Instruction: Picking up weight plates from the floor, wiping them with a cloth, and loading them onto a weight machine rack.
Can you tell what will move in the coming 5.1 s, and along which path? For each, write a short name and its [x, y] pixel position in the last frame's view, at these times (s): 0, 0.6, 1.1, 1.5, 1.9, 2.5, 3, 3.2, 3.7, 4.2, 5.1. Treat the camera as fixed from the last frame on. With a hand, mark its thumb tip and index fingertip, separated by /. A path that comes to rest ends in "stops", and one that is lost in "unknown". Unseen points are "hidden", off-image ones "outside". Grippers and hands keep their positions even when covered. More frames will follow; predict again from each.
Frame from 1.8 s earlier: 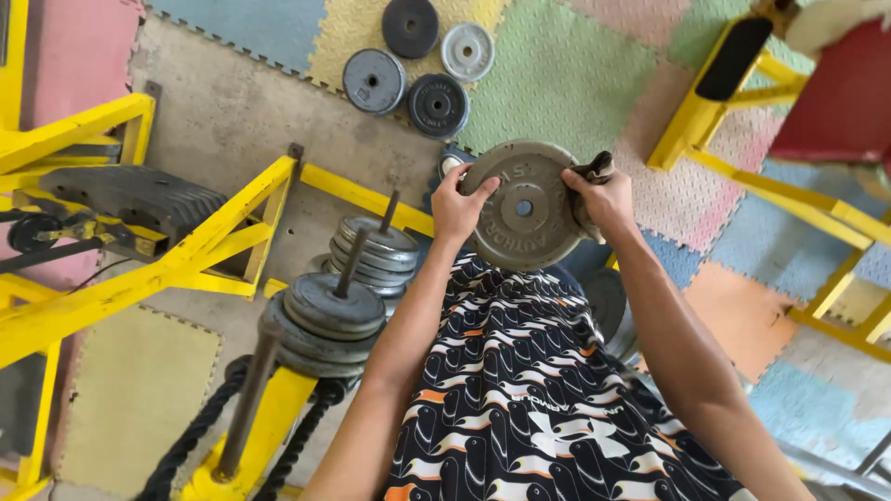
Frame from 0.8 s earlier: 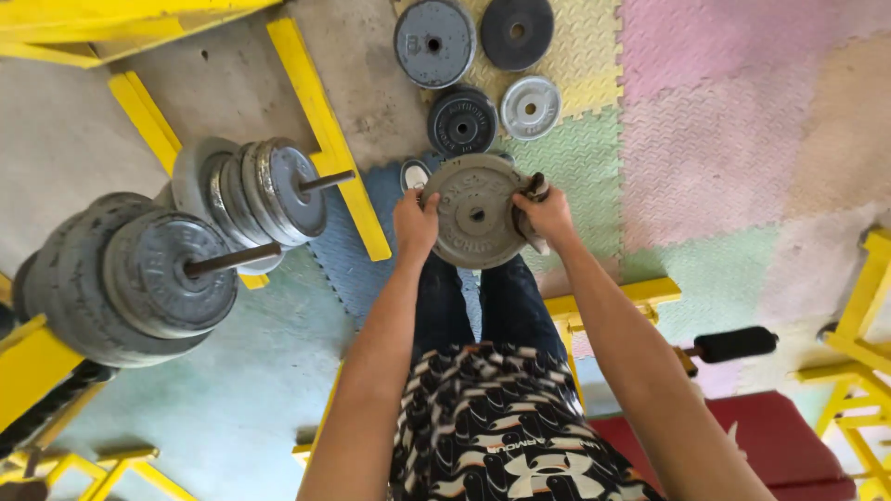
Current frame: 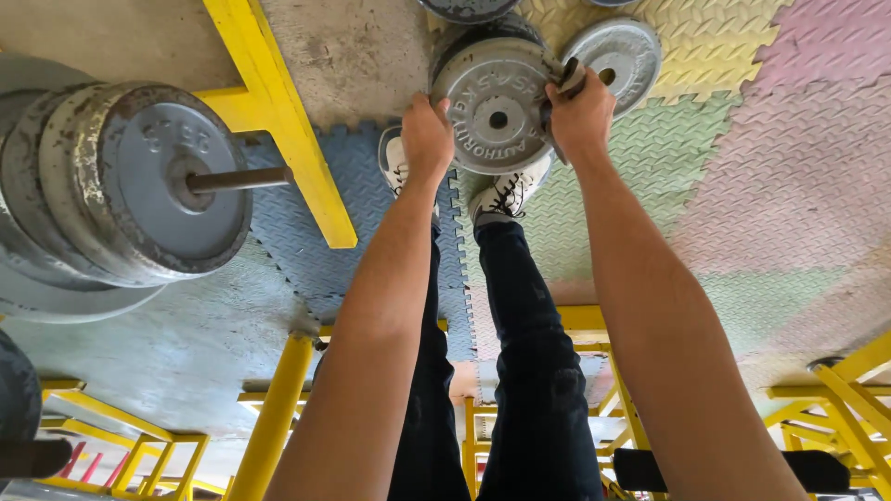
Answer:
dark olive cloth: [562, 95] [556, 84] [571, 148] [612, 305] outside outside outside outside outside outside outside
left hand: [445, 101]/[432, 107] [440, 93]/[431, 104] [447, 129]/[441, 141] [397, 256]/[382, 234] outside/[275, 444] outside outside outside outside outside outside
right hand: [550, 86]/[567, 77] [543, 75]/[557, 70] [561, 134]/[579, 125] [599, 287]/[624, 265] outside outside outside outside outside outside outside

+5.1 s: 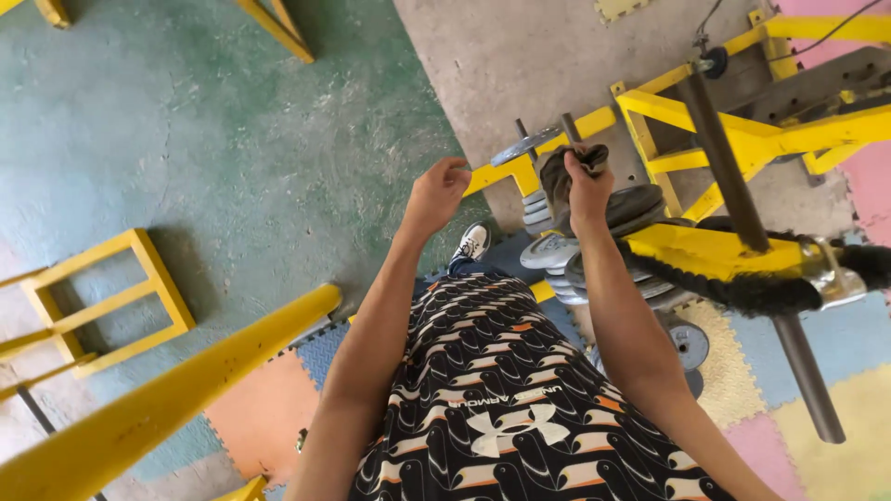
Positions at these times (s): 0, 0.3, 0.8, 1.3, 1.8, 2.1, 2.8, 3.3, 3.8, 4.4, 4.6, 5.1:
black weight plate: [631, 207] [631, 207] [631, 207] [631, 207] [631, 207] [607, 210] [597, 215] [592, 211] [575, 185] [557, 163] [549, 173] [539, 127]
dark olive cloth: [567, 174] [585, 176] [595, 194] [570, 221] [568, 218] [575, 220] [560, 222] [563, 221] [559, 196] [543, 169] [538, 160] [525, 137]
left hand: [466, 175]/[463, 161] [517, 140]/[515, 129] [601, 119]/[603, 114] [614, 139]/[621, 133] [610, 186]/[659, 191] [611, 181]/[649, 202] [615, 195]/[619, 207] [610, 192]/[641, 203] [607, 164]/[623, 174] [580, 133]/[606, 141] [585, 140]/[600, 149] [574, 101]/[579, 106]
right hand: [568, 155]/[574, 146] [590, 157]/[597, 151] [602, 180]/[606, 187] [571, 212]/[575, 235] [563, 206]/[574, 232] [576, 213]/[578, 229] [562, 213]/[569, 232] [568, 210]/[562, 230] [563, 181]/[560, 207] [525, 161]/[539, 185] [529, 166]/[526, 183] [536, 121]/[526, 137]

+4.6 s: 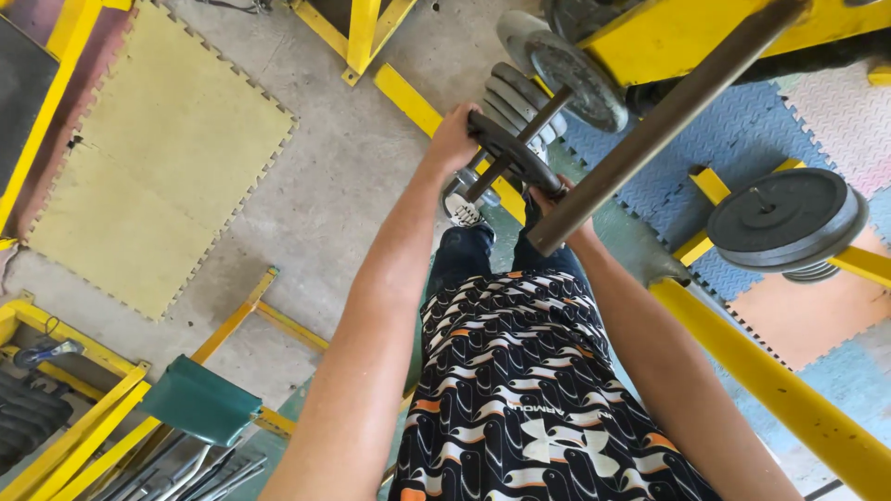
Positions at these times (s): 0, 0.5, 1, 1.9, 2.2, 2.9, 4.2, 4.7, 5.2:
black weight plate: [514, 154] [470, 193] [461, 218] [767, 227] [873, 241] outside outside outside outside
dark olive cloth: [534, 202] [513, 226] [522, 240] [807, 270] outside outside outside outside outside
left hand: [474, 138]/[478, 116] [433, 165]/[435, 157] [413, 209]/[407, 197] [733, 197]/[713, 178] [853, 202]/[828, 186] outside outside outside outside
right hand: [529, 194]/[542, 184] [494, 222]/[510, 221] [504, 223]/[518, 224] [811, 249]/[808, 243] outside outside outside outside outside

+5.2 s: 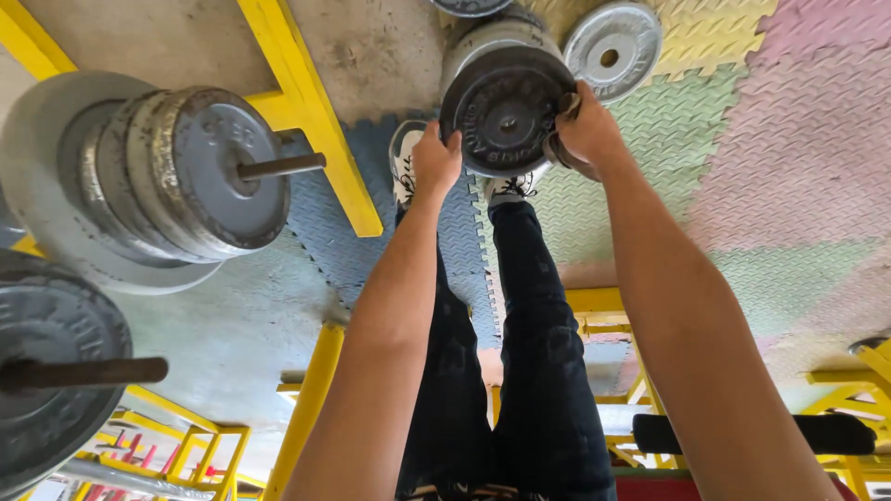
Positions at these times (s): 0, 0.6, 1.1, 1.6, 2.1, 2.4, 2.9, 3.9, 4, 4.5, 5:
black weight plate: [508, 118] [512, 111] [511, 105] [495, 97] [495, 97] [495, 97] [495, 97] [495, 97] [495, 97] hidden hidden
dark olive cloth: [565, 136] [566, 130] [567, 132] [568, 177] [559, 316] [559, 488] outside outside outside outside outside
left hand: [460, 133]/[445, 123] [463, 128]/[450, 124] [459, 113]/[447, 111] [459, 154]/[434, 123] [402, 268]/[382, 224] [321, 447]/[292, 369] outside outside outside outside outside
right hand: [562, 115]/[580, 80] [564, 106]/[574, 75] [566, 102]/[577, 69] [555, 146]/[575, 129] [561, 305]/[606, 260] outside/[603, 451] unknown

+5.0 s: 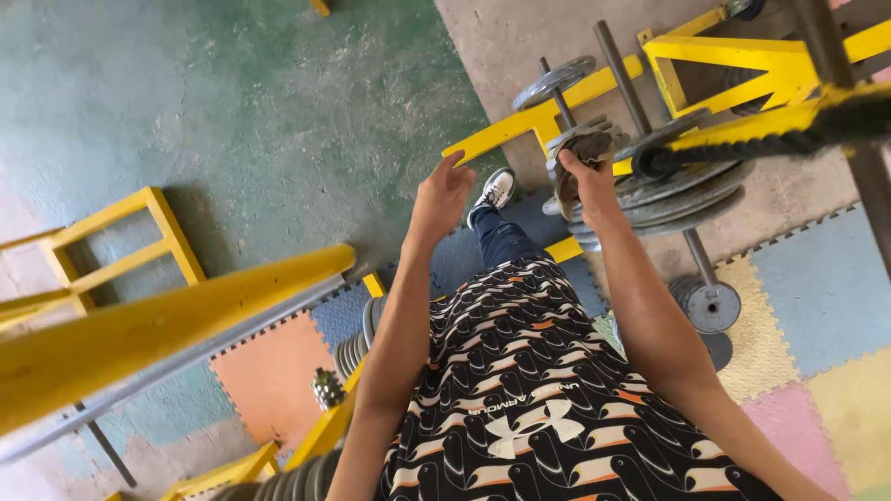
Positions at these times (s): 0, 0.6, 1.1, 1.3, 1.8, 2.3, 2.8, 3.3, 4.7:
chipped dark gray weight plate: [659, 136] [659, 136] [659, 136] [659, 136] [659, 136] [659, 136] [628, 134] [616, 132] [569, 23]
dark olive cloth: [581, 159] [660, 56] [649, 97] [621, 107] [612, 125] [601, 138] [595, 134] [575, 139] [557, 1]
left hand: [469, 176]/[459, 154] [570, 18]/[566, 0] [647, 23]/[650, 12] [639, 33]/[637, 38] [645, 30]/[669, 31] [650, 71]/[696, 89] [658, 87]/[682, 119] [669, 99]/[676, 112] outside
right hand: [564, 154]/[577, 140] [642, 42]/[662, 42] [650, 72]/[664, 82] [629, 86]/[633, 94] [615, 101]/[619, 143] [603, 120]/[601, 153] [604, 116]/[596, 149] [596, 132]/[586, 151] outside/[562, 18]

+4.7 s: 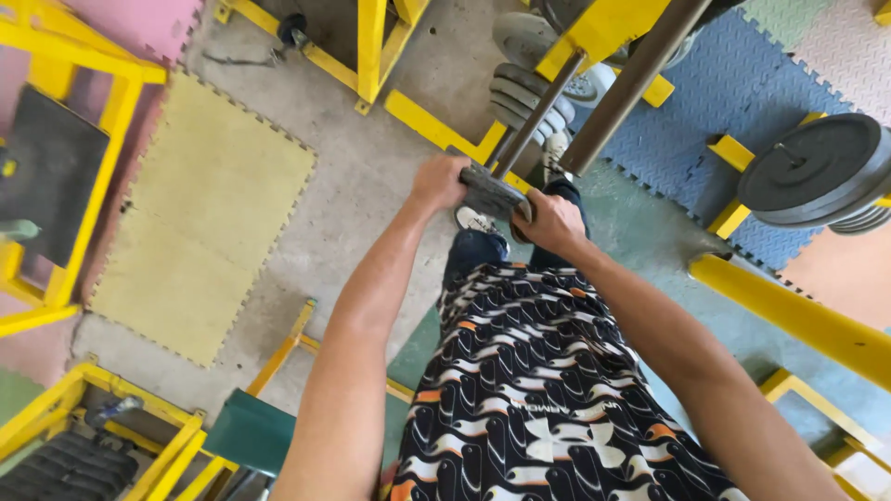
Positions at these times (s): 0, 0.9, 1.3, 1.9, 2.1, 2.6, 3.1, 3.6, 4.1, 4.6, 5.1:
chipped dark gray weight plate: [494, 192] [639, 205] [878, 151] outside outside outside outside outside outside outside outside
dark olive cloth: [522, 220] [696, 194] [853, 156] outside outside outside outside outside outside outside outside
left hand: [465, 185]/[466, 174] [566, 145]/[557, 149] [738, 101]/[736, 94] outside outside outside outside outside outside outside outside
right hand: [513, 216]/[529, 206] [680, 168]/[685, 184] [856, 129]/[843, 148] outside outside outside outside outside outside outside outside

